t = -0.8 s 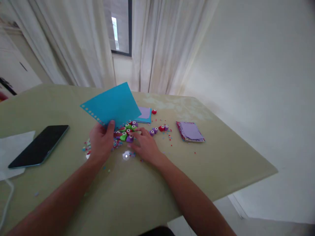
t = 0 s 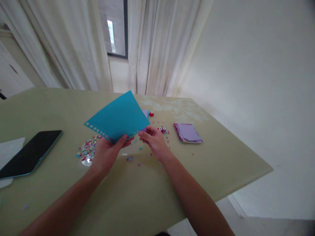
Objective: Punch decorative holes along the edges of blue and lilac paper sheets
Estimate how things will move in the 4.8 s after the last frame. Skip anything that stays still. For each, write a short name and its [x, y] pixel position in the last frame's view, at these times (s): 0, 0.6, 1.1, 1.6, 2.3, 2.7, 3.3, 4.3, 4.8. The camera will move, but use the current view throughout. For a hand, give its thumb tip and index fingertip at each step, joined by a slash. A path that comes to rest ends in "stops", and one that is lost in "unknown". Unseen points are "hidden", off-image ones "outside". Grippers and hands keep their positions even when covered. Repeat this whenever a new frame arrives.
blue paper sheet with punched edges: [119, 118] [120, 120] [123, 122] [123, 122] [122, 118] [112, 113] [116, 113] [109, 121] [111, 121]
small purple craft punch: [141, 132] [142, 132] [142, 133] [142, 133] [163, 125] [159, 134] stops
left hand: [131, 134]/[128, 134] [133, 135]/[129, 133] [136, 137]/[133, 134] [138, 137]/[135, 135] [127, 134]/[123, 139] [116, 129]/[111, 133] [117, 128]/[112, 131] [124, 133]/[122, 132] unknown
right hand: [137, 133]/[142, 133] [139, 130]/[142, 132] [142, 128]/[144, 135] [141, 128]/[144, 135] [160, 128]/[163, 123] [158, 135]/[157, 131] [133, 139]/[129, 131] [131, 137]/[132, 133] [133, 136]/[132, 131]

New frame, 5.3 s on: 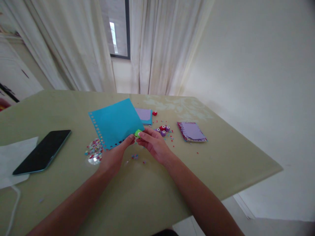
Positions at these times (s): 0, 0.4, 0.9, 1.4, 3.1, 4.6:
small green craft punch: [138, 134] [141, 134] [140, 137] [146, 131] hidden hidden
small red craft punch: hidden hidden hidden hidden [141, 136] [146, 131]
right hand: [139, 134]/[138, 131] [139, 133]/[140, 135] [138, 133]/[139, 138] [139, 134]/[142, 131] [132, 139]/[138, 138] [142, 132]/[144, 129]

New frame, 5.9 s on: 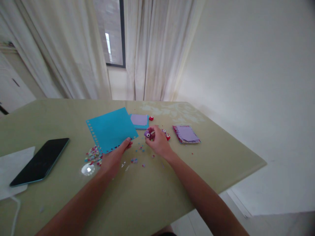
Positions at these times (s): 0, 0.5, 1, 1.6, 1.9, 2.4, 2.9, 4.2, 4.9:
blue paper sheet with punched edges: [112, 130] [114, 130] [116, 130] [126, 129] [129, 129] [128, 131] [127, 131] [102, 123] [119, 127]
small purple craft punch: [148, 134] [148, 136] [147, 138] [146, 141] [146, 142] [146, 142] [146, 142] [170, 135] [170, 135]
left hand: [130, 137]/[128, 138] [132, 140]/[132, 143] [133, 140]/[132, 143] [136, 142]/[135, 145] [141, 143]/[138, 146] [140, 143]/[139, 143] [139, 144]/[138, 144] [117, 134]/[119, 139] [135, 140]/[133, 142]
right hand: [146, 137]/[146, 130] [144, 140]/[146, 135] [143, 144]/[144, 136] [142, 145]/[143, 141] [142, 143]/[144, 146] [142, 143]/[143, 145] [140, 143]/[144, 145] [132, 138]/[126, 130] [146, 134]/[143, 132]

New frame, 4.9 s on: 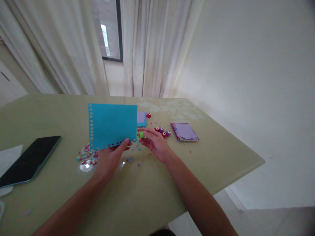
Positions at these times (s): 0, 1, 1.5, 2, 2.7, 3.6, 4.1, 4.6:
blue paper sheet with punched edges: [113, 125] [119, 127] [119, 129] [114, 128] [97, 124] [106, 126] [117, 130] [122, 132]
small green craft punch: [141, 135] [140, 138] [139, 139] [147, 131] [165, 131] stops
small red craft punch: hidden hidden hidden hidden hidden [144, 131] [143, 137] [142, 142]
left hand: [130, 139]/[128, 141] [134, 141]/[132, 142] [135, 142]/[132, 144] [131, 140]/[129, 143] [120, 134]/[121, 138] [126, 137]/[127, 141] [133, 142]/[133, 145] [137, 144]/[134, 145]
right hand: [142, 132]/[139, 130] [135, 139]/[136, 136] [134, 140]/[136, 141] [143, 132]/[146, 128] [166, 126]/[163, 124] [138, 134]/[138, 127] [136, 143]/[144, 137] [135, 143]/[139, 146]

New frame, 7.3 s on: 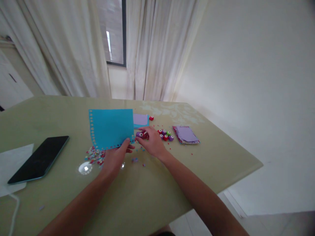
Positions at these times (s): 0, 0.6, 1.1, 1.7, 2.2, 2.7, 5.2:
blue paper sheet with punched edges: [112, 128] [126, 128] [127, 129] [127, 130] [129, 135] [130, 134] [93, 126]
small purple craft punch: [140, 134] [147, 139] [146, 142] [146, 143] [147, 141] [146, 142] hidden
left hand: [130, 138]/[131, 143] [139, 143]/[136, 144] [140, 143]/[138, 146] [140, 144]/[138, 147] [142, 146]/[140, 148] [144, 147]/[141, 146] [119, 134]/[121, 145]
right hand: [136, 138]/[138, 131] [140, 145]/[146, 138] [139, 148]/[145, 139] [139, 150]/[144, 140] [143, 144]/[144, 139] [143, 142]/[145, 143] [129, 140]/[129, 135]

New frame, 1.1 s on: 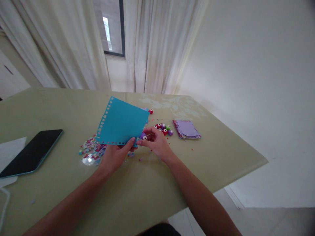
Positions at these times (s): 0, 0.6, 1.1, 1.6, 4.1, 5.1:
blue paper sheet with punched edges: [122, 123] [123, 124] [125, 129] [125, 128] [86, 120] [116, 125]
small purple craft punch: [143, 136] [143, 138] [144, 136] [143, 137] hidden [143, 143]
small green craft punch: hidden hidden hidden hidden [128, 131] [143, 132]
left hand: [137, 138]/[135, 141] [137, 138]/[135, 142] [139, 141]/[137, 143] [141, 142]/[138, 141] [114, 129]/[117, 139] [131, 137]/[130, 148]
right hand: [135, 143]/[142, 133] [135, 145]/[142, 135] [139, 139]/[141, 133] [139, 136]/[142, 138] [126, 134]/[126, 129] [137, 133]/[142, 134]

